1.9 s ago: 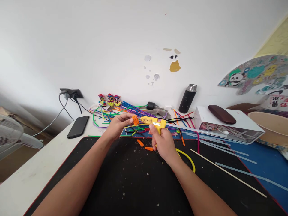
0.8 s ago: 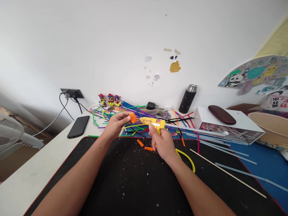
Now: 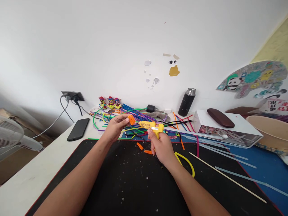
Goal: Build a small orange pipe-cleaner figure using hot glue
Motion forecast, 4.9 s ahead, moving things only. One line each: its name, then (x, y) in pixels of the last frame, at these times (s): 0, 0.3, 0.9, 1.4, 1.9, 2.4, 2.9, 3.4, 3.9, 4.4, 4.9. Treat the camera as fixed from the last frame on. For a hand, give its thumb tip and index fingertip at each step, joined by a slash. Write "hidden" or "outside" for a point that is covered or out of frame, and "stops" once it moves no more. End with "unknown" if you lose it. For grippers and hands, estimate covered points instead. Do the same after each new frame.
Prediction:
orange pipe-cleaner figure: (131, 120) (132, 120) (132, 121) (133, 122) (135, 123) (135, 124) (136, 125) (135, 125) (135, 124) stops
left hand: (130, 119)/(131, 116) (130, 119)/(131, 117) (130, 120)/(132, 118) (132, 122)/(133, 118) (134, 123)/(134, 120) (135, 124)/(135, 120) (136, 125)/(135, 121) (136, 124)/(135, 121) (135, 123)/(134, 120) (134, 122)/(134, 119) (132, 121)/(132, 118)

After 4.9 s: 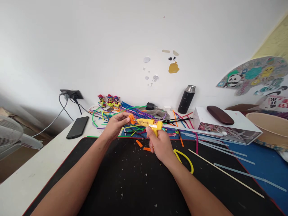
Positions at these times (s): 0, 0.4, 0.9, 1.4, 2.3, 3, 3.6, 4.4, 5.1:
left hand: (131, 118)/(131, 116) (131, 118)/(131, 115) (131, 118)/(131, 115) (130, 118)/(130, 115) (129, 118)/(130, 115) (129, 117)/(129, 115) (130, 117)/(130, 115) (129, 117)/(129, 114) (127, 115)/(127, 113)

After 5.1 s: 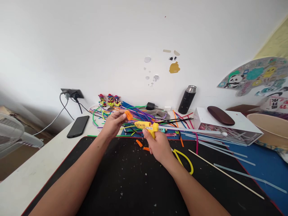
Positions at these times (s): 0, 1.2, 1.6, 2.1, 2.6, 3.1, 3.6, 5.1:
yellow hot glue gun: (148, 127) (126, 160) stops
orange pipe-cleaner figure: (129, 115) (123, 112) (127, 114) (131, 117) (133, 119) (134, 120) (135, 120) (142, 131)
short orange pipe-cleaner piece: (147, 149) hidden (146, 147) (145, 148) (145, 148) (144, 149) (144, 149) (145, 131)
left hand: (127, 114)/(127, 112) (121, 110)/(123, 110) (125, 113)/(127, 112) (131, 117)/(132, 115) (133, 118)/(133, 116) (134, 119)/(135, 117) (134, 120)/(134, 118) (141, 130)/(143, 128)
right hand: (143, 128)/(146, 142) (136, 144)/(137, 145) (146, 143)/(147, 145) (147, 147)/(149, 149) (146, 150)/(148, 151) (146, 151)/(150, 152) (145, 150)/(147, 154) (146, 131)/(147, 133)

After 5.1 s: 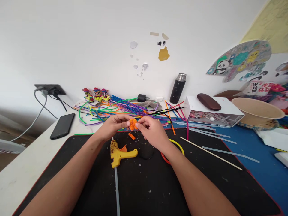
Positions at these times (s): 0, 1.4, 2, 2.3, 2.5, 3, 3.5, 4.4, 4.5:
orange pipe-cleaner figure: (133, 124) (127, 117) (126, 116) (127, 116) (127, 115) (133, 119) stops
short orange pipe-cleaner piece: (132, 136) (132, 136) (130, 137) (131, 131) (135, 121) (137, 119) hidden hidden hidden
left hand: (131, 123)/(133, 121) (125, 116)/(127, 114) (124, 115)/(126, 113) (125, 115)/(127, 113) (126, 114)/(126, 112) (132, 118)/(132, 116) (135, 121)/(134, 118) stops
right hand: (136, 124)/(138, 126) (137, 125)/(137, 127) (132, 137)/(133, 137) (133, 132)/(135, 135) (136, 123)/(139, 126) (138, 119)/(140, 123) (137, 120)/(139, 124) stops

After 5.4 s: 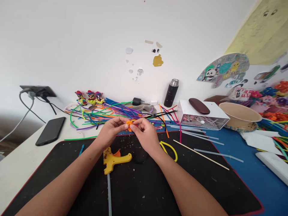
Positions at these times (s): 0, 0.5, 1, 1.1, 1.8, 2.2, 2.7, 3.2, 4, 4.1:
left hand: (130, 127)/(129, 122) (132, 128)/(129, 123) (132, 126)/(130, 124) (132, 126)/(130, 124) (127, 122)/(127, 119) (129, 123)/(128, 120) (131, 123)/(130, 121) (127, 120)/(129, 120) (125, 118)/(132, 122) (127, 121)/(132, 122)
right hand: (131, 125)/(133, 126) (131, 125)/(135, 127) (131, 124)/(135, 127) (131, 124)/(135, 127) (134, 119)/(134, 122) (132, 123)/(134, 124) (132, 123)/(134, 126) (133, 120)/(134, 125) stops

